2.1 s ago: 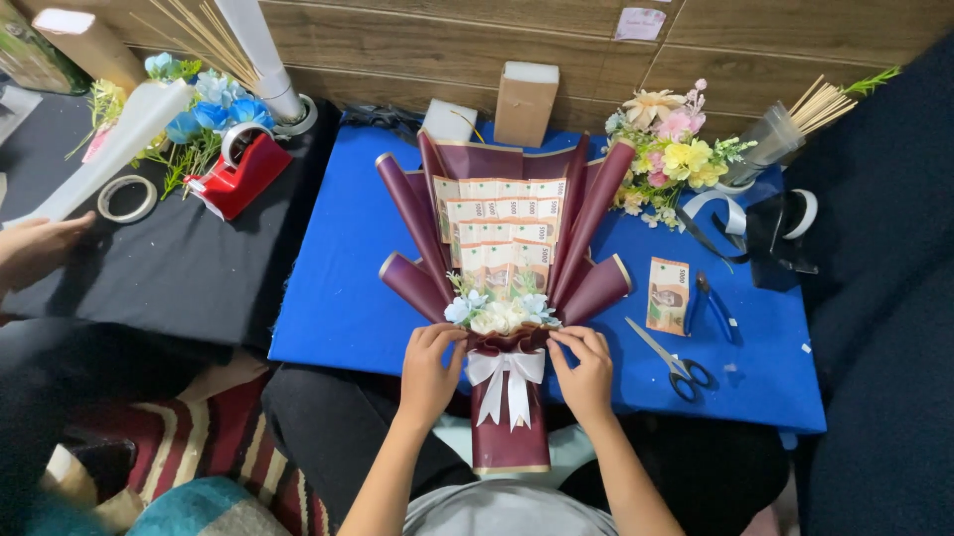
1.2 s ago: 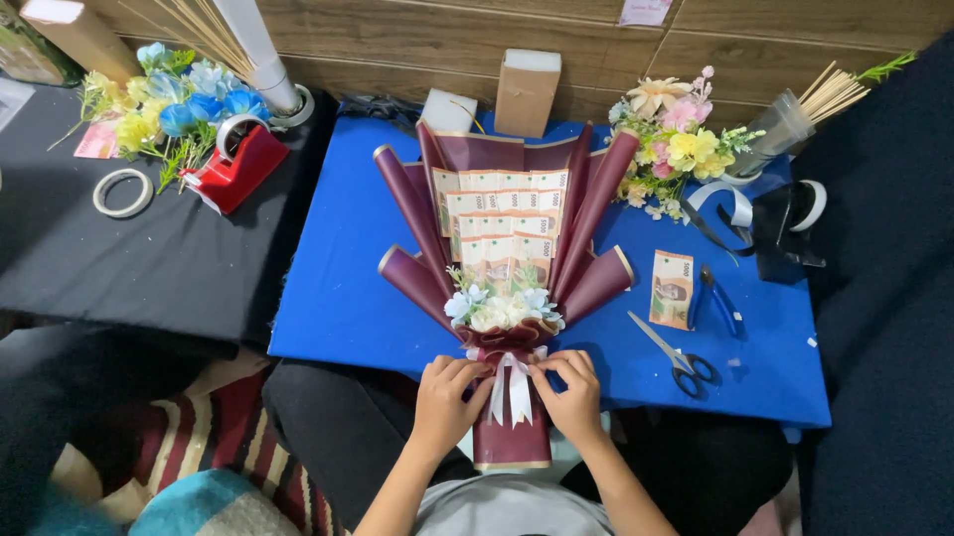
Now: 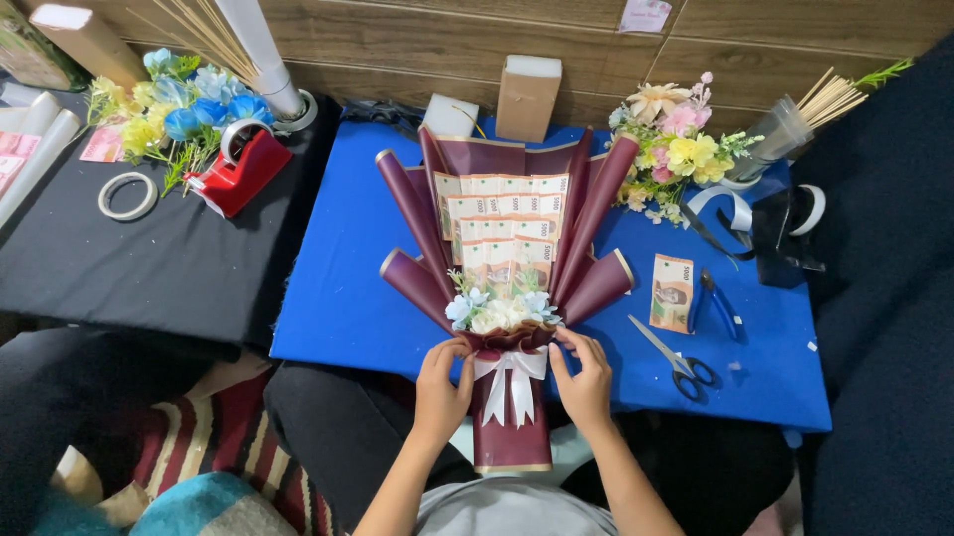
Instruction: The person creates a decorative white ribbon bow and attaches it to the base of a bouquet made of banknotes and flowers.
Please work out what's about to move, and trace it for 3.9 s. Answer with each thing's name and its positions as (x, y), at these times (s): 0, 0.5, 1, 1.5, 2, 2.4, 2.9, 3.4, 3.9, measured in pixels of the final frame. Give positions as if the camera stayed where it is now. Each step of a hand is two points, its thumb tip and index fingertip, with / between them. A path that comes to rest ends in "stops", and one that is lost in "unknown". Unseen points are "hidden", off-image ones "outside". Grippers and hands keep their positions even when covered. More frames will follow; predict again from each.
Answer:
maroon-wrapped banknote bouquet with white bow: (505, 274) (505, 274) (500, 269) (532, 164) (535, 124) (592, 146) (603, 169) (586, 184) (585, 180)
left hand: (472, 363)/(466, 356) (465, 367)/(455, 352) (495, 388)/(483, 358) (509, 311)/(496, 264) (515, 275)/(500, 228) (550, 298)/(525, 253) (526, 326)/(502, 274) (526, 295)/(520, 292) (525, 291)/(488, 273)
right hand: (552, 350)/(560, 330) (544, 371)/(551, 351) (523, 387)/(545, 347) (600, 322)/(607, 308) (601, 328)/(602, 322) (595, 309)/(582, 288) (575, 318)/(577, 292) (567, 326)/(566, 309) (571, 324)/(569, 301)

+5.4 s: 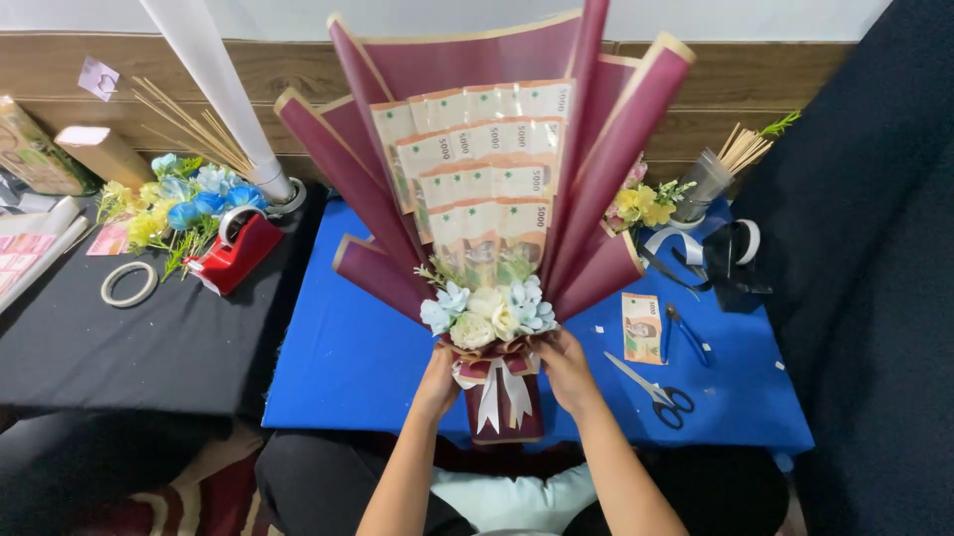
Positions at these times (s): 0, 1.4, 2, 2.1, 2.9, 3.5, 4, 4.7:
maroon-wrapped banknote bouquet with white bow: (486, 250) (512, 246) (513, 248) (515, 247) (513, 251) (513, 257) (513, 256) (497, 259)
left hand: (447, 338)/(468, 328) (482, 338)/(490, 342) (478, 338)/(490, 332) (472, 335)/(472, 321) (471, 343)/(475, 344) (461, 343)/(444, 331) (518, 376)/(493, 340) (500, 378)/(482, 346)
right hand: (527, 342)/(531, 328) (545, 370)/(555, 344) (544, 371)/(550, 345) (545, 371)/(553, 346) (546, 365)/(550, 344) (544, 362)/(548, 345) (545, 360)/(549, 346) (535, 348)/(541, 337)

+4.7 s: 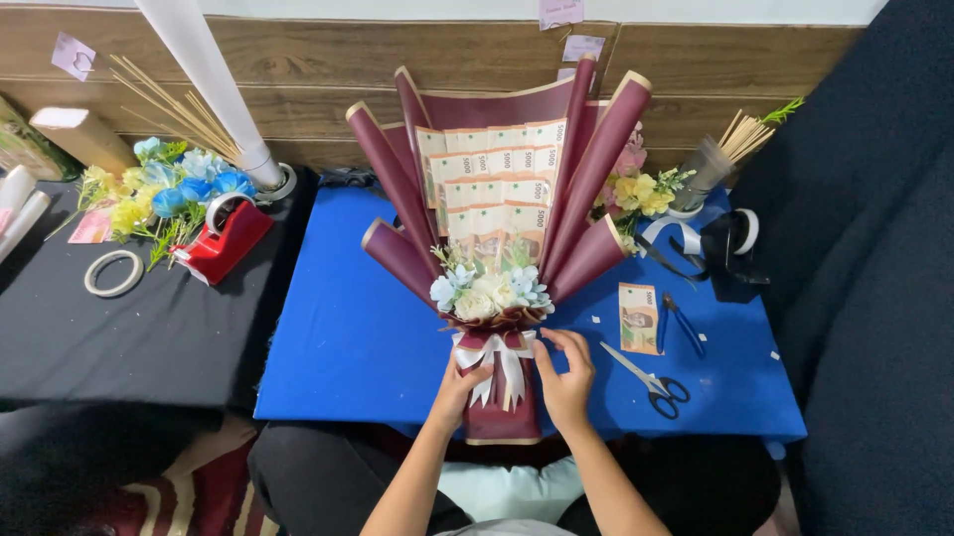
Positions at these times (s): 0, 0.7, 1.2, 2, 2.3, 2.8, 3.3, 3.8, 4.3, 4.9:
right hand: (532, 342)/(539, 331) (527, 333)/(532, 339) (503, 354)/(515, 346) (533, 349)/(529, 334) (557, 350)/(550, 342) (524, 390)/(531, 371) (528, 389)/(532, 384) (530, 396)/(529, 388) (530, 395)/(531, 389) (571, 352)/(571, 361)

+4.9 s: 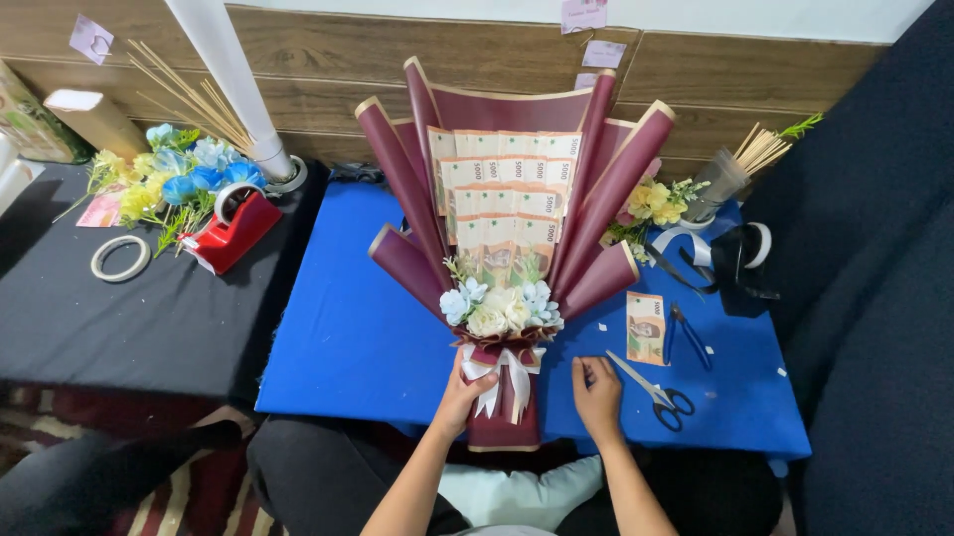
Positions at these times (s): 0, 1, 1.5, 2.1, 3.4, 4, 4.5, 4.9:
maroon-wrapped banknote bouquet with white bow: (501, 259) (468, 307) (467, 315) (467, 317) stops
left hand: (500, 379)/(478, 343) (472, 413)/(452, 392) (466, 421)/(448, 399) (468, 430)/(445, 409) (407, 324)/(403, 305) (410, 312)/(408, 298) stops

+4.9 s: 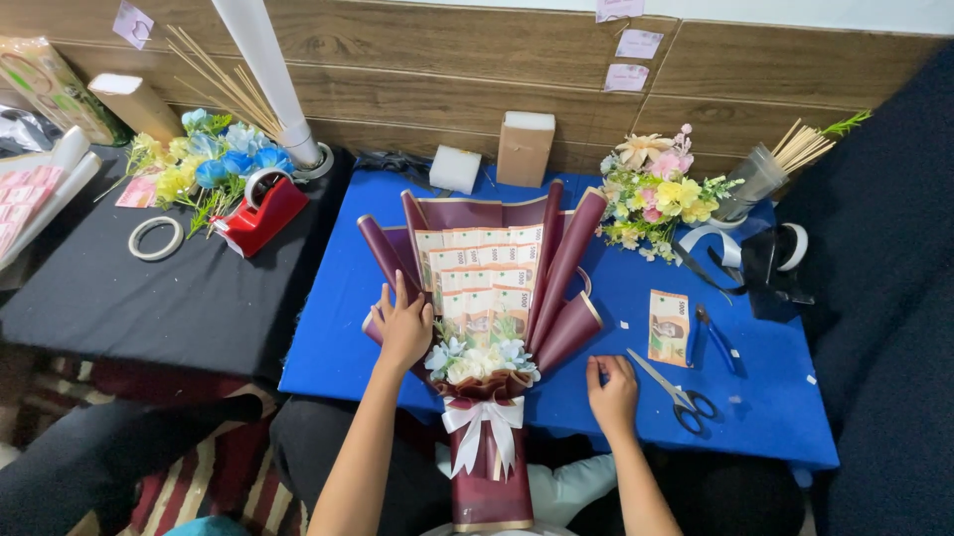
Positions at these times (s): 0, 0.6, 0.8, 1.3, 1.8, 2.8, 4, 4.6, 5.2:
left hand: (427, 307)/(422, 295) (430, 306)/(423, 294) (427, 306)/(421, 291) (431, 303)/(420, 283) (431, 305)/(426, 292) (436, 314)/(431, 291) (441, 323)/(431, 298) (439, 324)/(432, 298) (426, 345)/(432, 317)
right hand: (590, 359)/(592, 367) (591, 360)/(591, 367) (591, 360)/(592, 367) (592, 359)/(593, 366) (591, 358)/(593, 365) (513, 318)/(513, 296) (525, 329)/(535, 298) (525, 327)/(536, 298) (537, 348)/(537, 317)

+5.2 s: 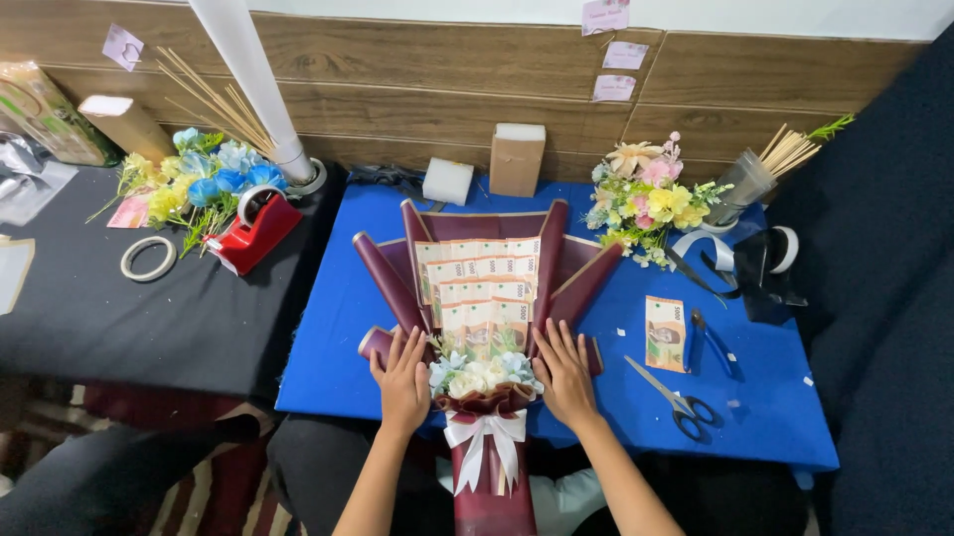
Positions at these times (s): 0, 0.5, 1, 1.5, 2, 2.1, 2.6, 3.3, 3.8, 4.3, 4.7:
right hand: (533, 359)/(531, 328) (535, 367)/(531, 337) (534, 368)/(534, 338) (535, 368)/(537, 338) (536, 367)/(537, 339) (535, 367)/(536, 341) (534, 369)/(533, 343) (536, 358)/(532, 341) (532, 314)/(542, 275) (530, 322)/(524, 301) (537, 365)/(529, 337)

